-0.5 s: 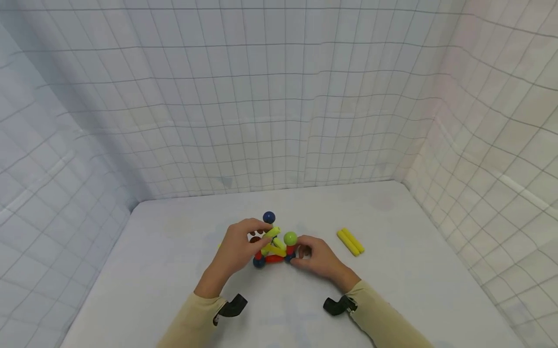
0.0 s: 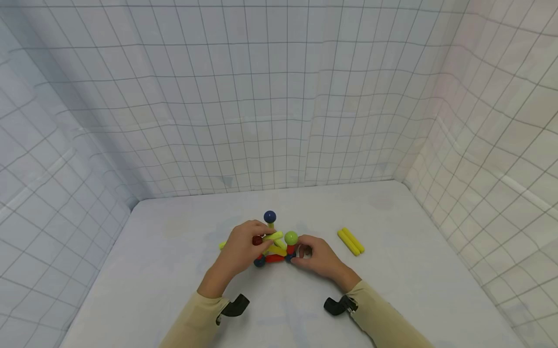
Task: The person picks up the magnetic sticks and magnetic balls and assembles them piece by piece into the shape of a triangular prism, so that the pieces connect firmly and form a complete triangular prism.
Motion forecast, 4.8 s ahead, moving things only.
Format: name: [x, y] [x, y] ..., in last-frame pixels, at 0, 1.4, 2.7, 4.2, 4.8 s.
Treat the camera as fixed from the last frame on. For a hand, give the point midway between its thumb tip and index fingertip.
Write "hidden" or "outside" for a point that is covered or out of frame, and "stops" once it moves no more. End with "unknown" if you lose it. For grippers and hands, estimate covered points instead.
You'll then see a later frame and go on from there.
magnetic ball-and-stick structure: [275, 245] [274, 244] [281, 240] [282, 235] [281, 235]
short lime green magnetic stick: [274, 237] [274, 239] [275, 232] [272, 223] [273, 224]
left hand: [265, 238] [249, 262] [254, 241] [261, 251] [261, 250]
right hand: [283, 255] [283, 255] [281, 256] [290, 242] [313, 228]

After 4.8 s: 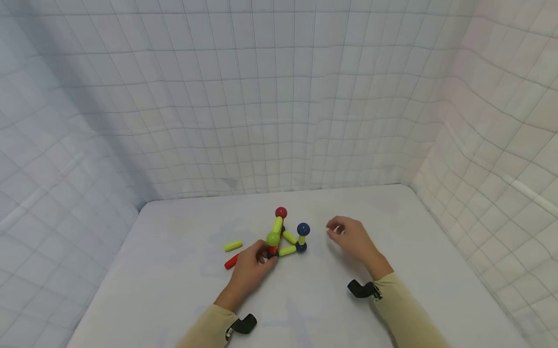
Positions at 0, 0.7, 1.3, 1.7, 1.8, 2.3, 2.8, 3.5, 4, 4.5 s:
long yellow magnetic stick: [359, 244] [359, 244] [359, 244] [359, 243] [358, 240] [342, 228] [309, 223] [284, 240] [288, 245] [288, 246]
right hand: [318, 231] [350, 239] [348, 240] [347, 240] [347, 239] [331, 228] [298, 224] [274, 238] [278, 245] [277, 246]

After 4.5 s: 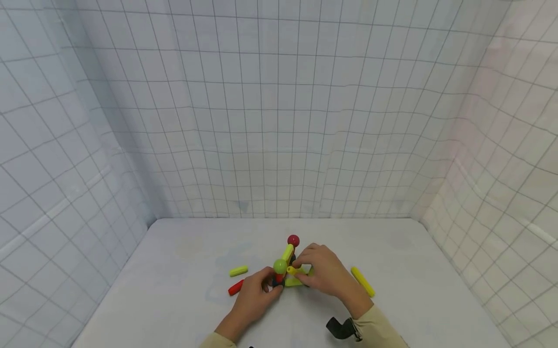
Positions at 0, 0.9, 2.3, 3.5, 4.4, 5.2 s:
short lime green magnetic stick: [238, 271] [238, 271] [238, 271] [245, 262] [294, 253] [297, 260]
left hand: [274, 279] [272, 279] [227, 247] [237, 261] [287, 253] [289, 261]
right hand: [285, 271] [282, 268] [309, 268] [302, 275] stops

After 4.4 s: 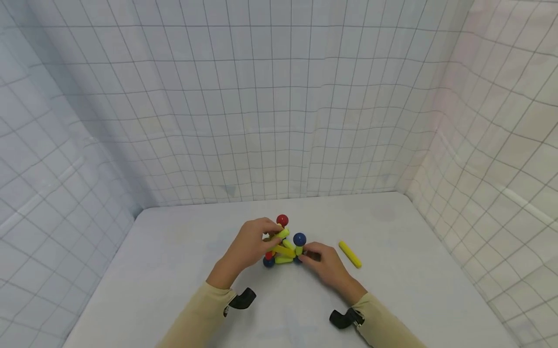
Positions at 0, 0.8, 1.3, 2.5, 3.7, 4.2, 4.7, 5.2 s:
short lime green magnetic stick: [276, 233] [276, 233] [276, 233] [288, 228] stops
left hand: [274, 236] [277, 243] [253, 243] [259, 249] [259, 262] stops
right hand: [290, 255] [290, 255] [291, 256] [287, 263] [292, 257] [292, 258] [293, 256] [325, 234]

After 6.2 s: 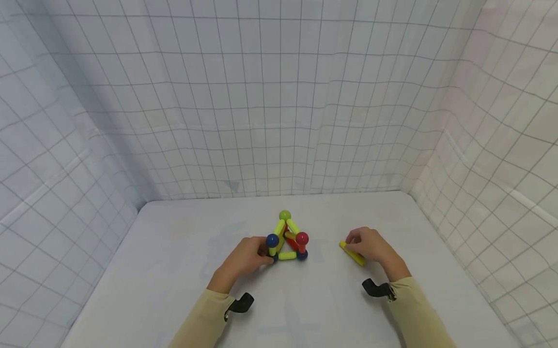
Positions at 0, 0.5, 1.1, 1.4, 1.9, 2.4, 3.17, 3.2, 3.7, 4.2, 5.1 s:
long yellow magnetic stick: [352, 254] [350, 256] [339, 233] [327, 223] [304, 221] [289, 235] [286, 244] [286, 244] [282, 246] [289, 249] [289, 249]
left hand: [264, 256] [264, 256] [264, 256] [264, 257] [265, 257] [265, 256] [265, 256] [265, 256] [265, 257] [259, 254] [221, 266]
right hand: [336, 247] [333, 250] [323, 226] [312, 214] [294, 213] [278, 227] [275, 241] [275, 241] [272, 244] [285, 226] [294, 251]

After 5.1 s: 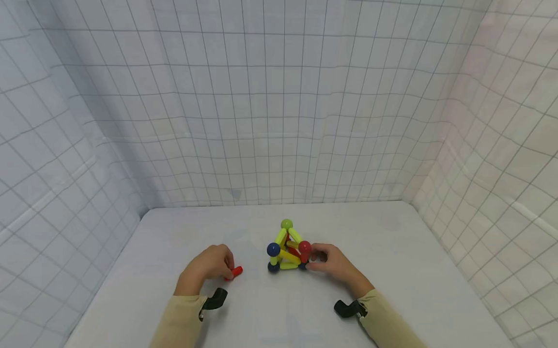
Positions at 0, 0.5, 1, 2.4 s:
short red magnetic stick: [235, 273] [241, 268] [256, 237] hidden
left hand: [223, 274] [229, 269] [250, 240] unknown

